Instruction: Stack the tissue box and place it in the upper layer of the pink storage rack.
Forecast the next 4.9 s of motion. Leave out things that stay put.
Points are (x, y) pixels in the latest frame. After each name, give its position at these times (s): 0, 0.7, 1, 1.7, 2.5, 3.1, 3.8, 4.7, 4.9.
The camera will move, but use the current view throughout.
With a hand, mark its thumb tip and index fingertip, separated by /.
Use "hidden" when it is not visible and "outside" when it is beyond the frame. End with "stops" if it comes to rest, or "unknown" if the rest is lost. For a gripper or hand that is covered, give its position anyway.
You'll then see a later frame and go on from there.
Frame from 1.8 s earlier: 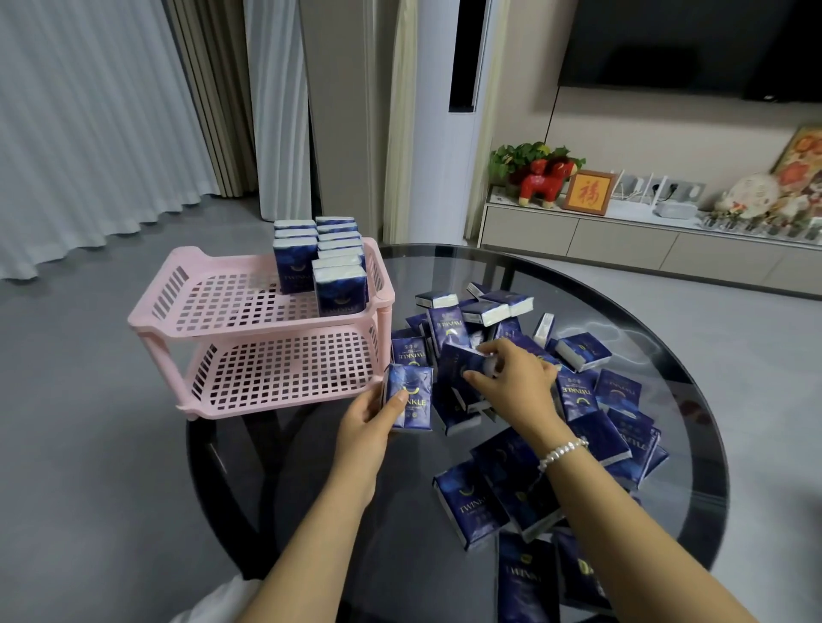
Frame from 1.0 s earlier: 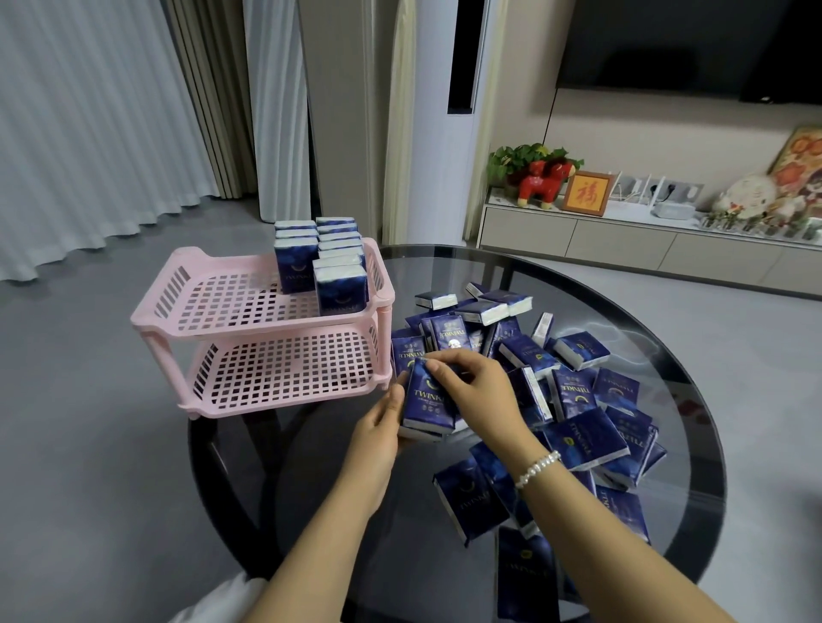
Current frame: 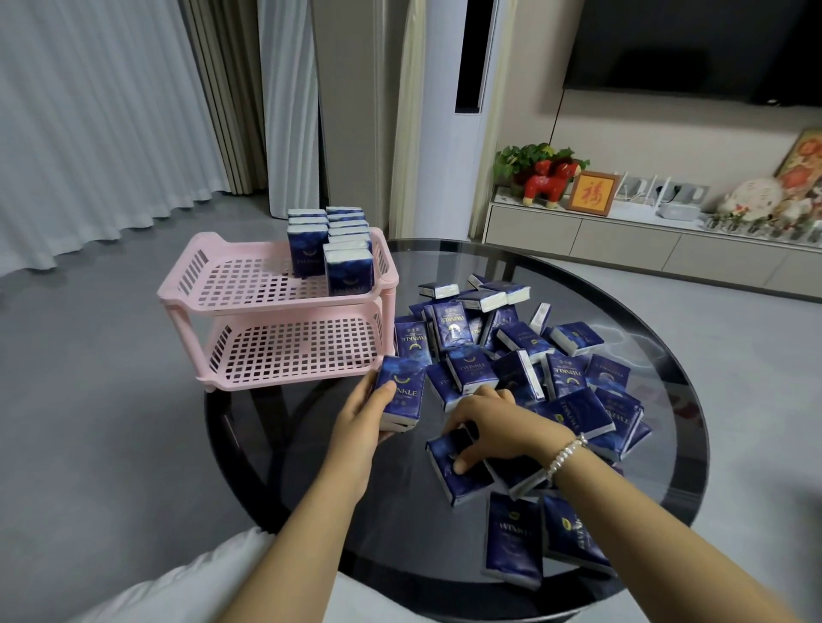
blue tissue pack: (397, 401) (393, 391) (393, 383) (331, 309) (296, 248) (308, 261) stops
blue tissue pack: (401, 389) (397, 382) (401, 378) (337, 312) (299, 253) (309, 266) stops
blue tissue pack: (459, 465) (429, 387) (419, 378) (340, 312) (299, 256) (311, 272) stops
left hand: (394, 385)/(388, 359) (406, 377)/(384, 348) (415, 376)/(403, 345) (331, 315)/(329, 273) (299, 261)/(292, 230) (313, 279)/(301, 243) (313, 261)/(283, 219) (455, 433)/(472, 428) (497, 486)/(501, 483)
right hand: (449, 469)/(442, 435) (430, 376)/(423, 361) (412, 362)/(408, 345) (349, 294)/(337, 277) (295, 240)/(304, 215) (310, 239)/(293, 213) (313, 247)/(301, 227) (487, 431)/(470, 417) (514, 477)/(497, 460)

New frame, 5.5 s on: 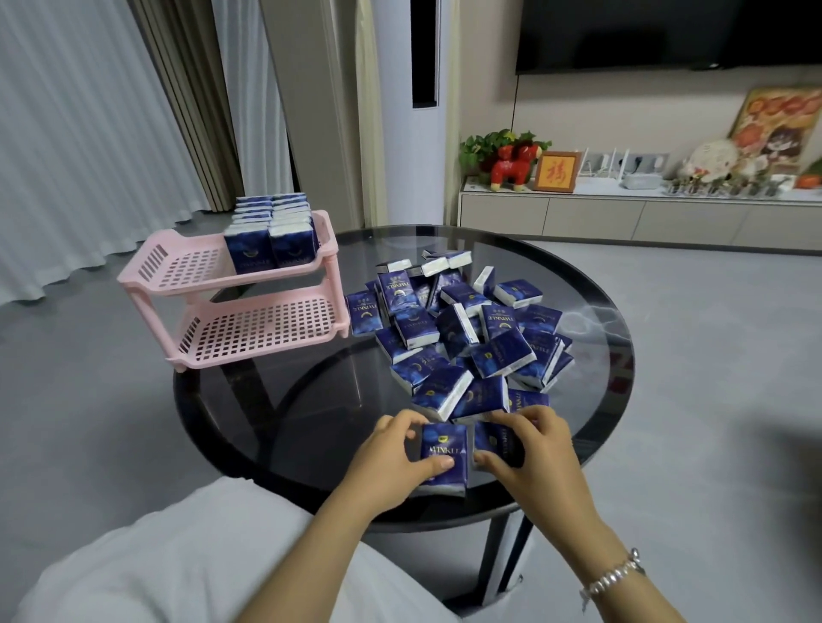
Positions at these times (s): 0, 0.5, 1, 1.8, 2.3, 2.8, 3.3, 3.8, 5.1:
blue tissue pack: (443, 457) (396, 432) (370, 417) (380, 402) (366, 396) (354, 399) (352, 395) (356, 391) (335, 390)
blue tissue pack: (496, 443) (460, 446) (440, 443) (391, 395) (371, 390) (359, 393) (358, 388) (361, 400) (338, 398)
blue tissue pack: (443, 389) (443, 389) (443, 389) (443, 389) (428, 387) (421, 364) (373, 377) (369, 409) (343, 406)
left hand: (452, 454)/(433, 421) (403, 436)/(384, 401) (380, 417)/(346, 367) (395, 388)/(377, 360) (367, 382)/(344, 358) (356, 383)/(334, 364) (365, 372)/(342, 354) (361, 412)/(348, 356) (338, 407)/(318, 343)
right hand: (472, 458)/(487, 417) (446, 448)/(463, 406) (426, 430)/(436, 412) (398, 383)/(397, 366) (416, 389)/(441, 363) (418, 356)/(439, 351) (378, 380)/(368, 373) (373, 417)/(361, 350) (348, 397)/(335, 342)

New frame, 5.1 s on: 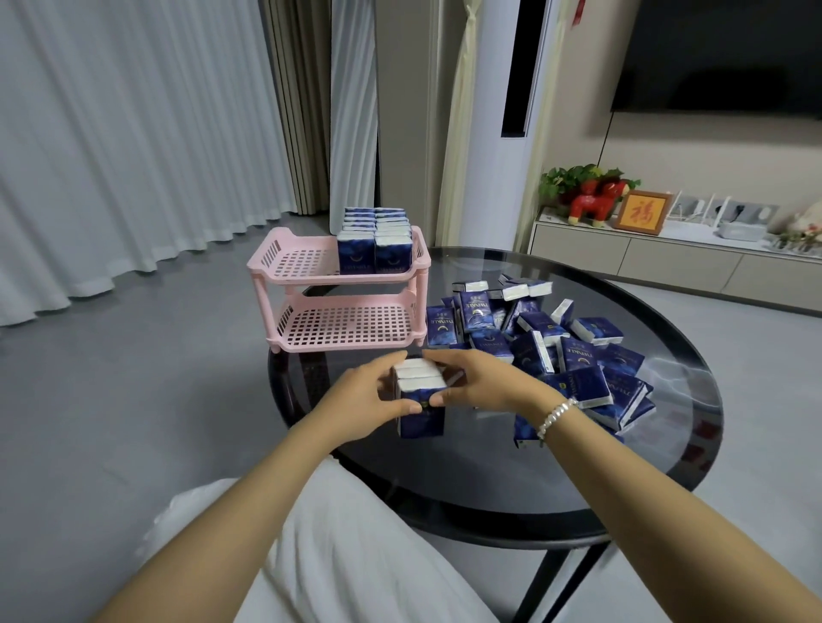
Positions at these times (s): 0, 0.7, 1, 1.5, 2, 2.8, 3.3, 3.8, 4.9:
blue tissue pack: (416, 392) (324, 217) (306, 197) (328, 228) stops
blue tissue pack: (419, 399) (325, 224) (306, 203) (329, 235) stops
blue tissue pack: (421, 409) (325, 230) (306, 208) (329, 241) stops
blue tissue pack: (492, 385) (492, 385) (492, 385) (492, 385) (492, 385) (492, 385) (492, 385) (488, 385) (466, 360)
blue tissue pack: (491, 344) (491, 344) (491, 344) (491, 344) (491, 344) (491, 344) (491, 344) (491, 344) (518, 340)
left hand: (418, 408)/(406, 347) (319, 225)/(311, 195) (300, 203)/(296, 179) (322, 240)/(321, 204) (327, 234)/(318, 197) (316, 197)/(324, 183) (439, 302)/(449, 291) (485, 387)/(468, 370) (456, 352)/(445, 328)
right hand: (429, 400)/(421, 348) (330, 211)/(331, 182) (310, 195)/(315, 175) (328, 230)/(327, 202) (327, 225)/(325, 201) (335, 203)/(329, 187) (459, 302)/(453, 292) (502, 382)/(506, 363) (519, 331)/(536, 323)

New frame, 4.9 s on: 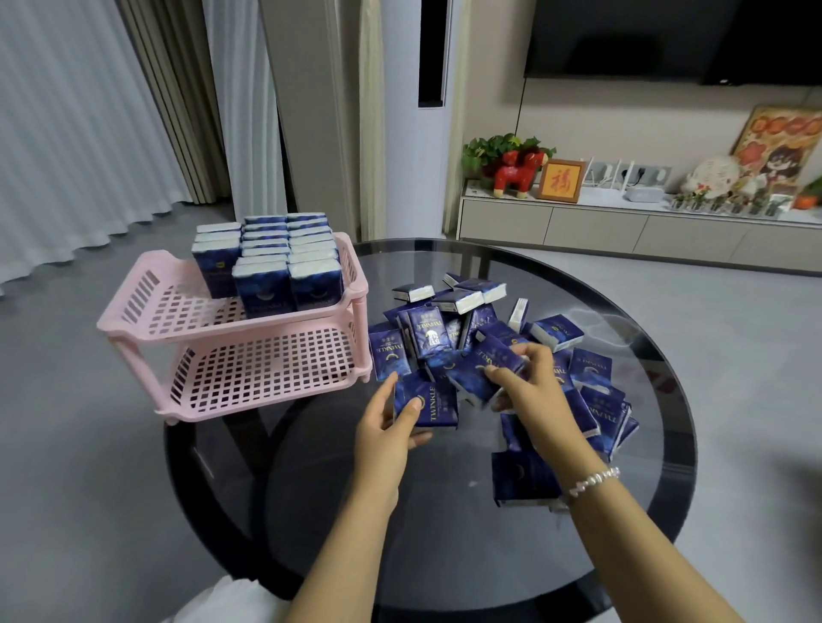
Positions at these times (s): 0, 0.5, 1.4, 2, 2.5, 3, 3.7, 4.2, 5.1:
blue tissue pack: (428, 401) (423, 399) (384, 411) (356, 444) (349, 469) (346, 463) (231, 336) (181, 266) (223, 280)
blue tissue pack: (485, 370) (439, 390) (390, 407) (364, 440) (349, 488) (354, 475) (240, 347) (185, 274) (224, 289)
blue tissue pack: (443, 366) (443, 366) (444, 377) (388, 437) (373, 506) (363, 494) (243, 362) (180, 281) (222, 297)
left hand: (416, 399)/(398, 367) (435, 387)/(404, 363) (377, 387)/(365, 375) (363, 424)/(366, 404) (361, 515)/(310, 435) (367, 505)/(310, 434) (244, 367)/(226, 292) (175, 280)/(168, 221) (221, 301)/(221, 253)
right hand: (489, 364)/(506, 351) (433, 391)/(443, 366) (437, 369)/(461, 371) (379, 428)/(367, 418) (380, 508)/(359, 440) (376, 503)/(347, 437) (257, 348)/(238, 287) (180, 263)/(193, 222) (208, 261)/(218, 250)

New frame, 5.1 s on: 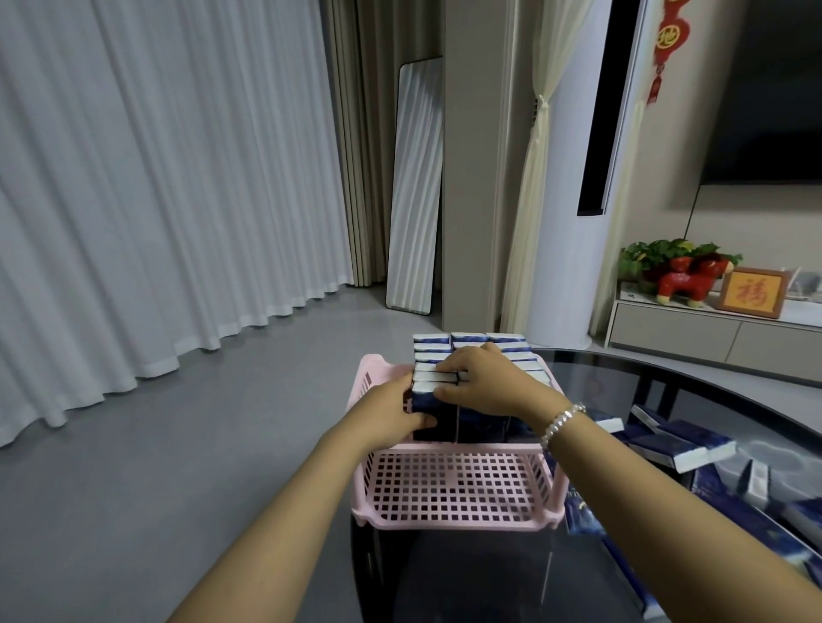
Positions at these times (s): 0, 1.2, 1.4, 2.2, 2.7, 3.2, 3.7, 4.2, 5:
blue tissue pack: (635, 581) (635, 581) (641, 571) (550, 555) (465, 445) (438, 419) (435, 415) (435, 419) (463, 442)
left hand: (434, 420)/(435, 371) (618, 537)/(609, 520) (638, 569)/(608, 538) (539, 554)/(527, 496) (434, 438)/(435, 409) (430, 398)/(442, 377) (426, 406)/(432, 378) (438, 416)/(423, 361) (474, 466)/(440, 416)
right hand: (434, 383)/(436, 369) (667, 550)/(657, 524) (658, 577)/(660, 544) (566, 564)/(565, 548) (502, 458)/(511, 440) (488, 418)/(481, 379) (492, 417)/(482, 377) (494, 421)/(484, 376) (559, 443)/(583, 386)

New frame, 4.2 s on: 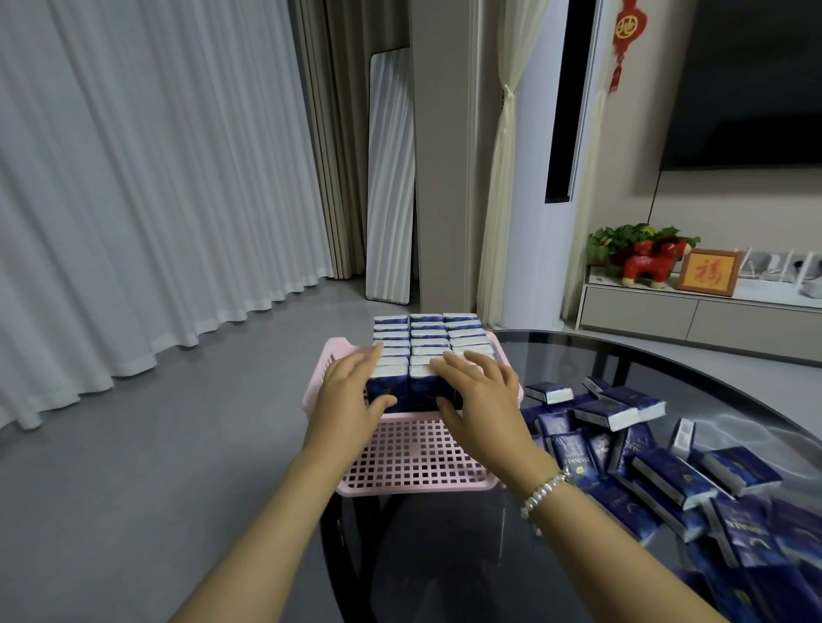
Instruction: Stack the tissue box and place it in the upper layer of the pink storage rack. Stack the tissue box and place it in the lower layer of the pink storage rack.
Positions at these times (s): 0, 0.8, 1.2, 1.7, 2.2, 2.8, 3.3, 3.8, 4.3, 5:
blue tissue pack: (388, 390) (412, 409) stops
blue tissue pack: (628, 511) (628, 511) (628, 511) (628, 511) (569, 531) (585, 513) (587, 514) (608, 550) (629, 564) (624, 571)
blue tissue pack: (673, 478) (673, 478) (673, 478) (673, 478) (673, 478) (663, 471) (650, 467) (615, 528) (625, 539) (616, 544)
blue tissue pack: (779, 607) (779, 607) (779, 607) (779, 607) (779, 607) (779, 607) (779, 607) (779, 607) (770, 612) (739, 602)
left hand: (391, 387)/(377, 338) (422, 429)/(393, 387) (477, 442)/(432, 378) (565, 518)/(544, 492) (565, 532)/(548, 525) (598, 518)/(585, 515) (574, 496)/(573, 485) (609, 513)/(611, 514) (615, 536)/(628, 551) (617, 552)/(616, 525)
right hand: (439, 388)/(431, 349) (497, 405)/(519, 354) (545, 436)/(568, 379) (615, 538)/(606, 503) (598, 534)/(593, 512) (679, 474)/(693, 470) (660, 491)/(664, 450) (651, 548)/(607, 499) (743, 605)/(725, 547) (716, 567)/(713, 535)

